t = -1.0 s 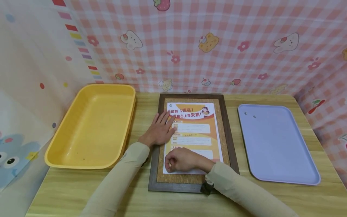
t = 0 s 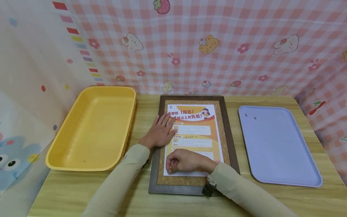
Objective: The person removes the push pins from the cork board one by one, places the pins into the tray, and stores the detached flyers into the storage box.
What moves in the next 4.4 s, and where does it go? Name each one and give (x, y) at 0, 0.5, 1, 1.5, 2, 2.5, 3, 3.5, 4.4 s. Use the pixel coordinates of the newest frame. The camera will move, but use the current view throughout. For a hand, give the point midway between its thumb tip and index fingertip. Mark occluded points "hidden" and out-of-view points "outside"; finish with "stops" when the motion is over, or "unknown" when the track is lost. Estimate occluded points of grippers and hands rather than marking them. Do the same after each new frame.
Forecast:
small metal push pin: hidden hidden hidden (177, 166) (189, 159) (198, 154) (208, 148) (221, 141) (239, 128)
right hand: (169, 168) (170, 167) (170, 166) (177, 162) (189, 155) (196, 151) (207, 146) (219, 139) (237, 125)

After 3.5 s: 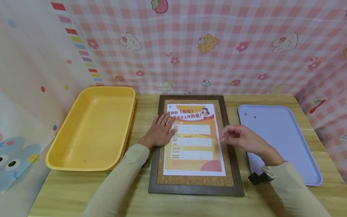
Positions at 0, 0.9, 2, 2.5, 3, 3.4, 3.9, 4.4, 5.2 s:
small metal push pin: (220, 140) (239, 127) (250, 118) stops
right hand: (218, 138) (237, 125) (246, 117) (247, 118) (247, 119) (246, 119) (247, 119) (247, 118) (245, 111)

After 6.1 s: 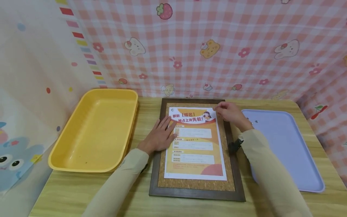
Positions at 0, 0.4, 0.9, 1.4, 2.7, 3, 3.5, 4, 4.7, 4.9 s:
right hand: (212, 109) (197, 108) (182, 109) (175, 110) stops

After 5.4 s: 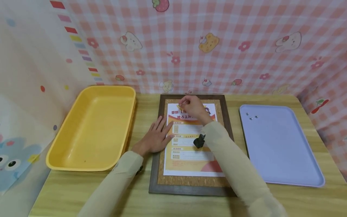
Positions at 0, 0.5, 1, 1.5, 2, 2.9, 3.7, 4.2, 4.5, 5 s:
small metal push pin: (179, 105) (188, 100) (200, 101) (222, 109) (249, 110) (263, 114) (263, 117) stops
right hand: (178, 105) (187, 101) (200, 103) (220, 108) (244, 109) (258, 112) (259, 116) stops

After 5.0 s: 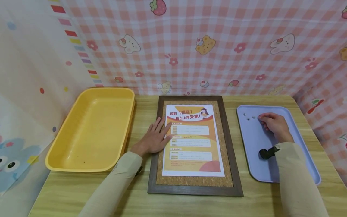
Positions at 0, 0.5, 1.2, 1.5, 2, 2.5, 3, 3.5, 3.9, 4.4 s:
right hand: (254, 116) (255, 116) (246, 104) (234, 104) (220, 102) (210, 105) (207, 106) stops

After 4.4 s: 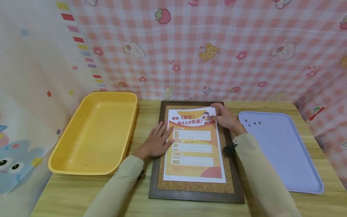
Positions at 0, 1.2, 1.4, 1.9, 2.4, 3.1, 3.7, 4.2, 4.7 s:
orange and white printed flyer: (193, 143) (194, 140) (194, 140) (195, 139) (194, 139) (182, 137) (163, 133) (136, 127) (118, 124)
right hand: (207, 111) (206, 124) (206, 123) (208, 122) (207, 120) (199, 126) (184, 123) (160, 116) (141, 113)

